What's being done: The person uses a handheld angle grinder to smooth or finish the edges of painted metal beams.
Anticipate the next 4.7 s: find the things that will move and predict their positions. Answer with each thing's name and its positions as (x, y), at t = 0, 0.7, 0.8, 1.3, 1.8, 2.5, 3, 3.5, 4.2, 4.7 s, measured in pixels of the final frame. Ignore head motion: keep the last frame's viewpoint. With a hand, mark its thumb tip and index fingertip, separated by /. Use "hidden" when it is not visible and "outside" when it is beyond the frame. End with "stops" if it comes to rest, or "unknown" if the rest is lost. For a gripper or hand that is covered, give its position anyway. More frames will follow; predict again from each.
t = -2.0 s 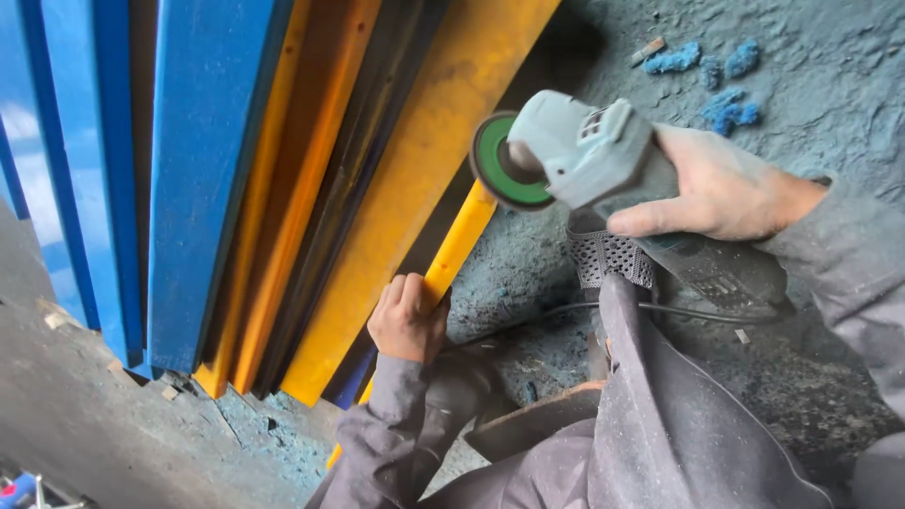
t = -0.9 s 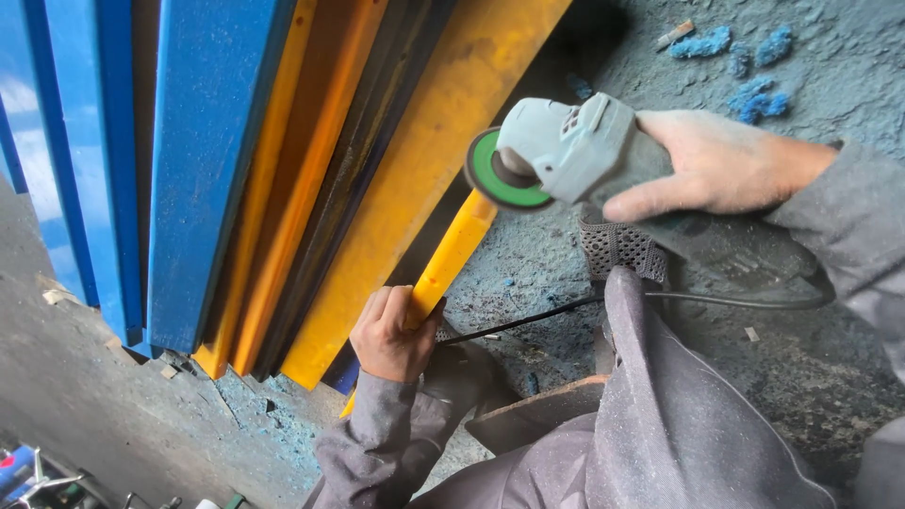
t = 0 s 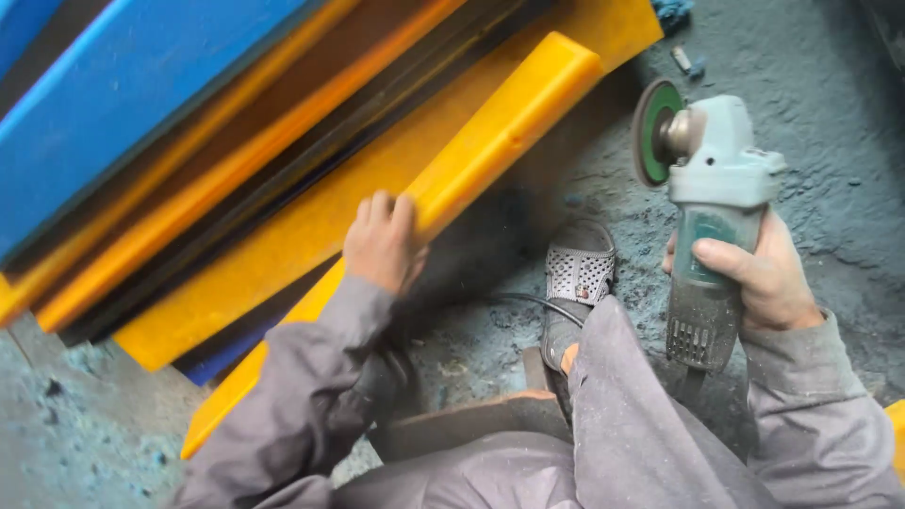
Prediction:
angle grinder with green disc: (714, 219) (754, 208) (742, 205) (506, 181) (648, 78) (498, 138) (731, 18) (603, 85) outside outside
long yellow beam: (396, 233) (388, 207) (363, 224) (384, 188) (360, 198) (365, 189) (365, 199) (365, 196) (376, 187) (380, 189)
left hand: (420, 245)/(408, 195) (318, 300)/(308, 275) (313, 293)/(300, 267) (333, 225)/(329, 208) (342, 238)/(324, 213) (349, 233)/(331, 208) (349, 239)/(333, 214) (344, 235)/(333, 215) (349, 232)/(336, 212) (358, 234)/(346, 213)
right hand: (700, 244)/(690, 196) (740, 229)/(733, 196) (729, 222)/(729, 184) (508, 231)/(543, 154) (616, 123)/(682, 36) (501, 193)/(529, 110) (673, 63)/outside (585, 139)/(635, 41) (723, 22)/outside outside

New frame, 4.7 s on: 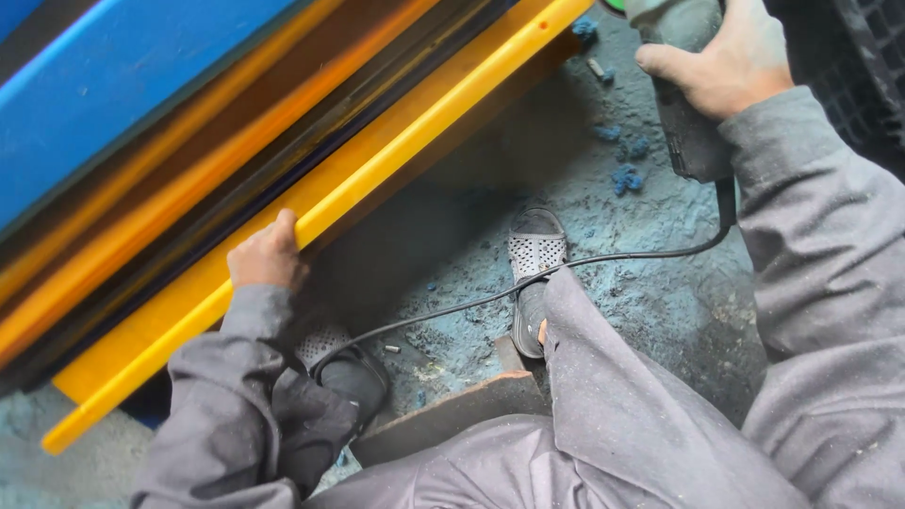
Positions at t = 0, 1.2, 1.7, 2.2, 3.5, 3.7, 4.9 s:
angle grinder with green disc: (684, 49) (395, 188) (192, 354) (301, 242) (331, 224) (417, 153) (362, 194)
long yellow beam: (325, 215) (262, 260) (235, 287) (236, 273) (237, 266) (244, 262) (237, 259)
left hand: (298, 260)/(288, 236) (145, 391)/(124, 387) (166, 391)/(137, 383) (163, 388)/(135, 383) (167, 379)/(140, 374) stops
right hand: (642, 61)/outside (385, 220)/(409, 161) (205, 387)/(191, 327) (297, 274)/(300, 220) (331, 261)/(337, 206) (402, 181)/(420, 136) (355, 228)/(360, 169)

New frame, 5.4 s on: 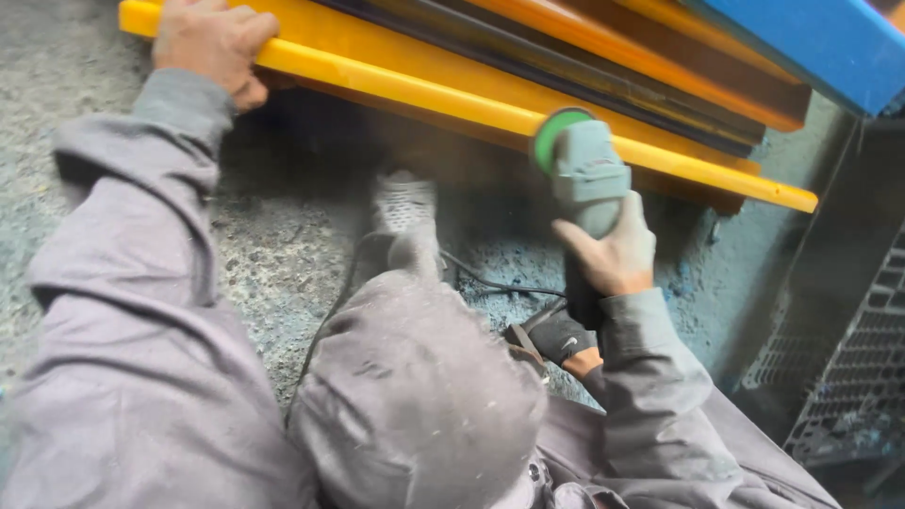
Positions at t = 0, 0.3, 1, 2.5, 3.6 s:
angle grinder with green disc: (591, 209) (460, 184) (312, 149) (304, 149) (364, 140)
long yellow beam: (488, 113) (507, 144) (457, 133) (327, 146) (492, 136)
left hand: (251, 72)/(250, 51) (270, 106)/(274, 80) (235, 86)/(204, 45) (209, 106)/(177, 58) (227, 88)/(200, 64)
right hand: (560, 224)/(609, 197) (436, 220)/(482, 176) (299, 185)/(325, 121) (288, 190)/(306, 115) (356, 189)/(397, 120)

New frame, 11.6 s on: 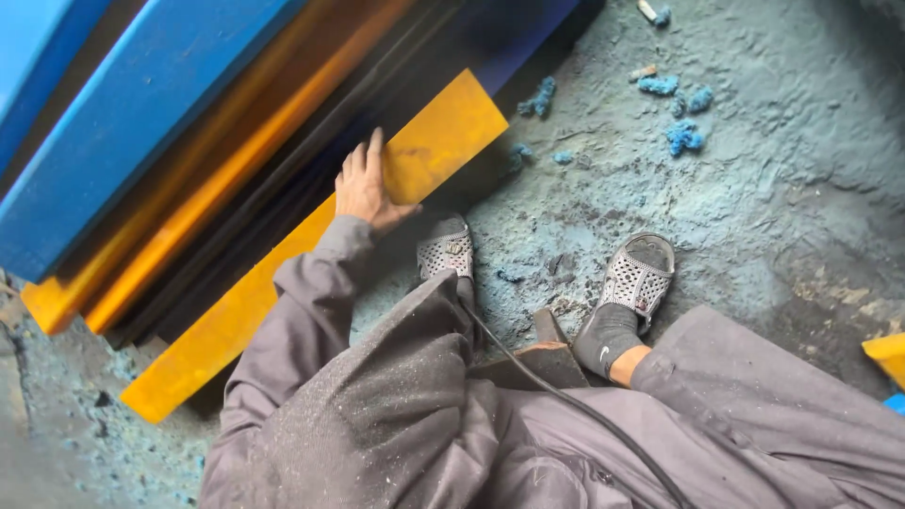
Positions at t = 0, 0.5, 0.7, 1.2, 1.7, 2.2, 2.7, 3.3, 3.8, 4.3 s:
angle grinder with green disc: hidden hidden (764, 184) (643, 178) (629, 186) (628, 174) (647, 185) (659, 187) (650, 191) (718, 168)
long yellow beam: (311, 243) (374, 206) (395, 214) (411, 217) (409, 226) (404, 232) (422, 234) (423, 233) (418, 237) (385, 185)
left hand: (414, 214)/(375, 131) (395, 217)/(381, 164) (407, 223)/(405, 191) (425, 229)/(406, 215) (428, 234)/(407, 220) (426, 240)/(407, 224) (438, 242)/(420, 229) (438, 244)/(418, 229) (432, 248)/(412, 231) (431, 154)/(423, 130)

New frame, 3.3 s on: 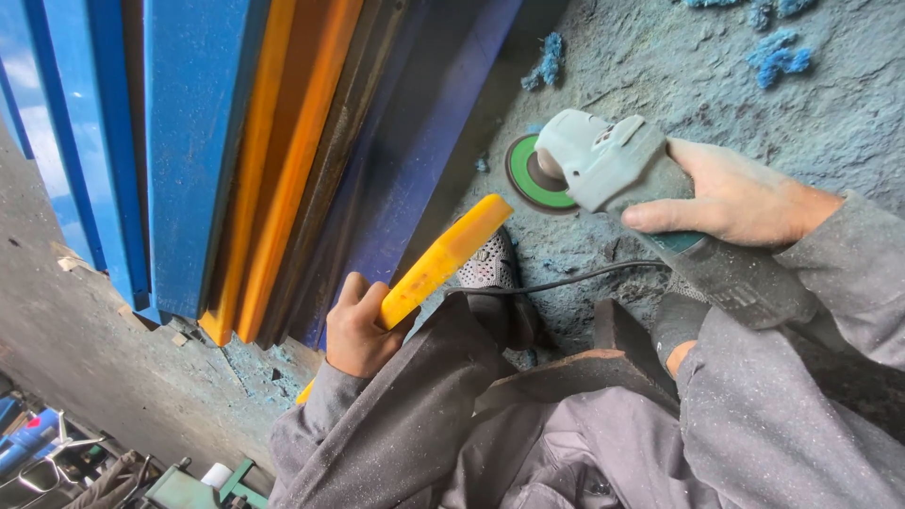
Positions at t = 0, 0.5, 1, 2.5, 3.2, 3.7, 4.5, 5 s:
angle grinder with green disc: (658, 202) (646, 209) (728, 183) (294, 227) outside (282, 219) (280, 84) (310, 34)
long yellow beam: (399, 304) (394, 309) (350, 255) (287, 244) (286, 241) (288, 246) (285, 228) (289, 225)
left hand: (417, 311)/(392, 302) (413, 315)/(387, 305) (391, 205)/(372, 186) (307, 251)/(282, 242) stops
right hand: (624, 226)/(634, 172) (618, 237)/(617, 183) (716, 216)/(689, 168) (326, 258)/(297, 201) outside (308, 248)/(271, 186) (313, 142)/(272, 41) (332, 96)/outside

